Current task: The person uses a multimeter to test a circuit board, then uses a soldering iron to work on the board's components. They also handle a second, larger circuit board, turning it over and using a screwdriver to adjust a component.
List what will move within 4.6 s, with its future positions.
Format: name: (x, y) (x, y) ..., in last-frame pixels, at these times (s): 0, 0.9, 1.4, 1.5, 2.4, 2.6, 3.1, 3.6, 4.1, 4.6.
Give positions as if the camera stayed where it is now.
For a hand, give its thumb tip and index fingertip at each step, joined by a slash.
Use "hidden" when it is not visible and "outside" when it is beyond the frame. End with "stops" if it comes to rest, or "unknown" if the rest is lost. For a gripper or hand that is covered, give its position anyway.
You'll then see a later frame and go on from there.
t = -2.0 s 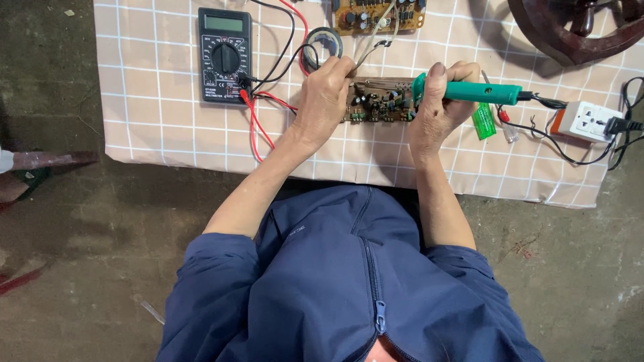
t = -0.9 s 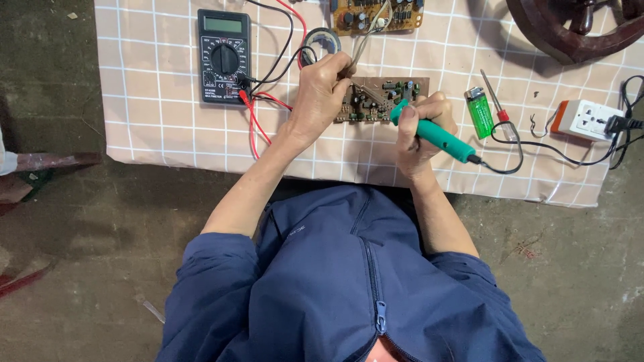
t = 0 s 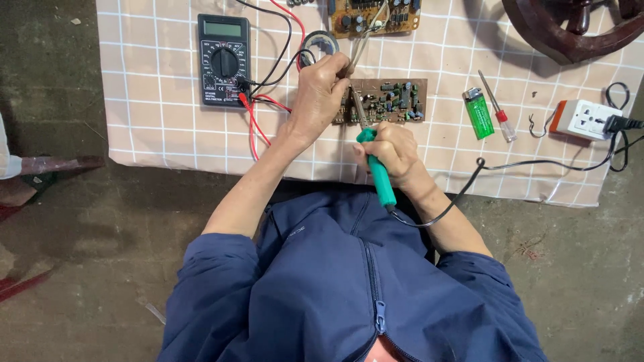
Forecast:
green-handled soldering iron: (372, 154) (414, 122) (430, 101) (427, 101) (420, 105) (419, 105) (381, 145) (373, 157) (481, 113) (566, 96)
left hand: (344, 80)/(346, 77) (341, 80)/(344, 79) (343, 82)/(344, 80) (340, 83)/(344, 81) (339, 83)/(344, 80) (339, 83)/(344, 80) (340, 82)/(343, 80) (349, 83)/(353, 76) (352, 85)/(356, 76) (357, 84)/(362, 77)
right hand: (356, 144)/(366, 147) (404, 106)/(409, 117) (422, 78)/(424, 94) (418, 79)/(420, 95) (412, 84)/(415, 99) (410, 84)/(414, 99) (365, 134)/(376, 138) (358, 149)/(364, 150) (489, 88)/(487, 104) (596, 90)/(568, 96)

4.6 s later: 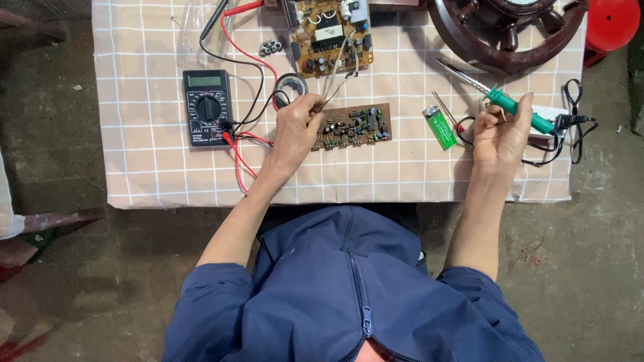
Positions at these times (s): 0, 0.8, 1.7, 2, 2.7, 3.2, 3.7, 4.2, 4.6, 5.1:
green-handled soldering iron: (508, 104) (500, 93) stops
small brown circuit board with wire: (349, 127) (347, 128) (336, 128) (336, 128) (333, 133) (334, 139) (349, 118) (353, 121) (350, 145) (369, 131)
left hand: (322, 113)/(325, 107) (327, 147)/(328, 105) (274, 129)/(278, 125) (294, 135)/(287, 129) (281, 145)/(278, 145) (299, 157)/(299, 157) (296, 155)/(297, 155) (290, 149)/(290, 145) (311, 123)/(328, 110) (339, 109)/(353, 112)
right hand: (529, 95)/(509, 104) (367, 135)/(383, 96) (366, 61)/(373, 65) (372, 65)/(371, 72) (359, 142)/(347, 108) (356, 155)/(342, 115) (368, 134)/(357, 86) (376, 136)/(373, 85) (379, 158)/(371, 117) (388, 154)/(399, 109)

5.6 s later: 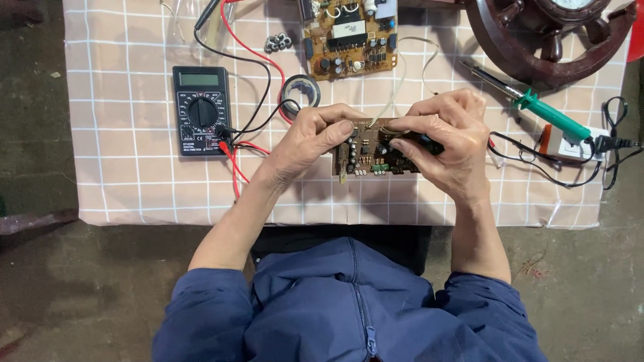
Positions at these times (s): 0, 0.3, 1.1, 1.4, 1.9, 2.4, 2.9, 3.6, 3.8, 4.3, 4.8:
small brown circuit board with wire: (389, 147) (380, 148) (389, 163) (398, 169) (394, 182) (397, 178) (388, 162) (390, 152) (462, 126) (429, 127) (411, 138)
left hand: (359, 120)/(376, 114) (355, 126)/(373, 119) (360, 132)/(376, 125) (365, 128)/(379, 127) (355, 131)/(372, 135) (364, 130)/(381, 134) (351, 123)/(373, 124) (327, 109)/(362, 116) (333, 115)/(366, 116) (340, 122)/(366, 117) (324, 106)/(369, 115)
right hand: (391, 135)/(391, 124) (387, 132)/(386, 128) (385, 135)/(385, 138) (391, 134)/(386, 144) (387, 146)/(382, 157) (400, 140)/(390, 153) (373, 171)/(380, 133) (385, 157)/(392, 130) (467, 147)/(423, 110) (454, 129)/(400, 119) (402, 142)/(414, 112)

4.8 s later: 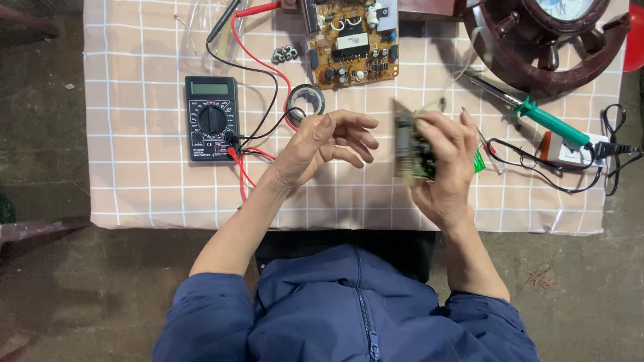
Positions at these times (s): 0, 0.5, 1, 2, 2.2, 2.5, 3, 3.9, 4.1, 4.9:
small brown circuit board with wire: (416, 144) (373, 156) (403, 177) (419, 157) (402, 143) (400, 139) (398, 135) (420, 119) (443, 140) (443, 140)
large yellow and green circuit board: (351, 33) (351, 33) (351, 33) (351, 33) (351, 33) (351, 33) (351, 19) (397, 17) (402, 34) (420, 66)
left hand: (333, 115)/(375, 123) (355, 130)/(361, 108) (353, 130)/(346, 106) (365, 136)/(354, 115) (364, 135)/(354, 113) (359, 132)/(352, 113) (359, 132)/(352, 114) (358, 125)/(353, 108) (352, 119)/(349, 111) (361, 129)/(356, 102)
right hand: (406, 150)/(418, 121) (372, 163)/(376, 124) (363, 167)/(375, 124) (374, 150)/(380, 119) (385, 132)/(387, 112) (426, 28)/(431, 9) (382, 37)/(387, 27) (434, 37)/(432, 33) (444, 49)/(444, 46) (473, 77)/(466, 70)

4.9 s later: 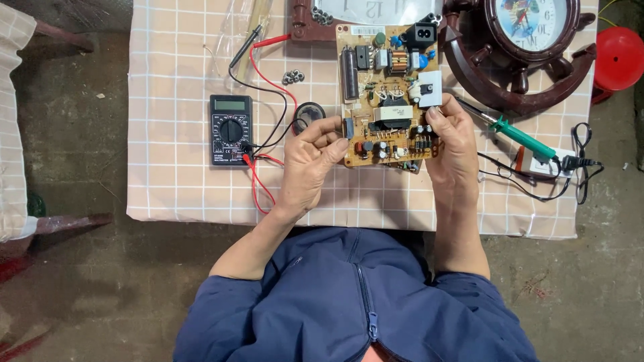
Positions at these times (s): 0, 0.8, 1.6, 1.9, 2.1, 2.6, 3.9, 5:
large yellow and green circuit board: (389, 96) (379, 87) (356, 107) (353, 106) (354, 112) (366, 133) (363, 157) (366, 155)
left hand: (345, 141)/(342, 120) (396, 167)/(356, 82) (322, 129)/(323, 104) (321, 127)/(324, 106) (319, 129)/(319, 112) (331, 133)/(337, 120) (331, 144)/(337, 133) (330, 143)/(338, 138)
right hand: (428, 104)/(427, 98) (384, 137)/(399, 128) outside (376, 359)/outside (377, 349)/outside (411, 114)/(407, 115) (442, 115)/(439, 107) (414, 127)/(415, 123)

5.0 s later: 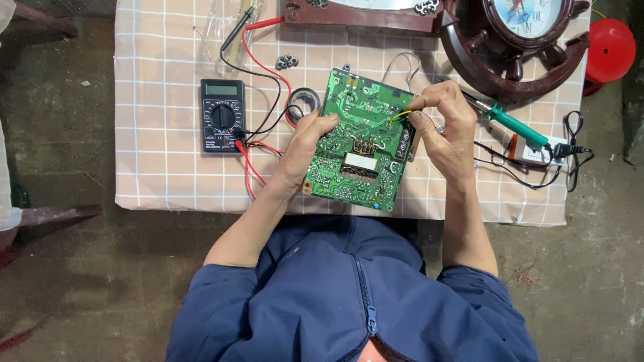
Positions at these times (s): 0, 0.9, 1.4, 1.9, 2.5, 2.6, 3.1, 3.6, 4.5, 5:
large yellow and green circuit board: (361, 140) (367, 132) (368, 132) (372, 134) (377, 138) (377, 136) (376, 138) (373, 134) (365, 107) (375, 97)
left hand: (324, 126)/(333, 121) (339, 118)/(353, 109) (337, 119)/(351, 109) (349, 119)/(360, 111) (343, 124)/(355, 112) (333, 128)/(345, 115) (343, 122)/(355, 107) (345, 123)/(354, 98) (337, 95)/(328, 88) (344, 79)/(340, 74)
right hand: (410, 108)/(411, 105) (384, 134)/(389, 138) (383, 143)/(390, 137) (391, 133)/(392, 141) (402, 137)/(399, 142) (401, 138)/(398, 141) (400, 133)/(398, 138) (385, 142)/(386, 137) (331, 194)/(321, 181) (246, 279)/(230, 253)

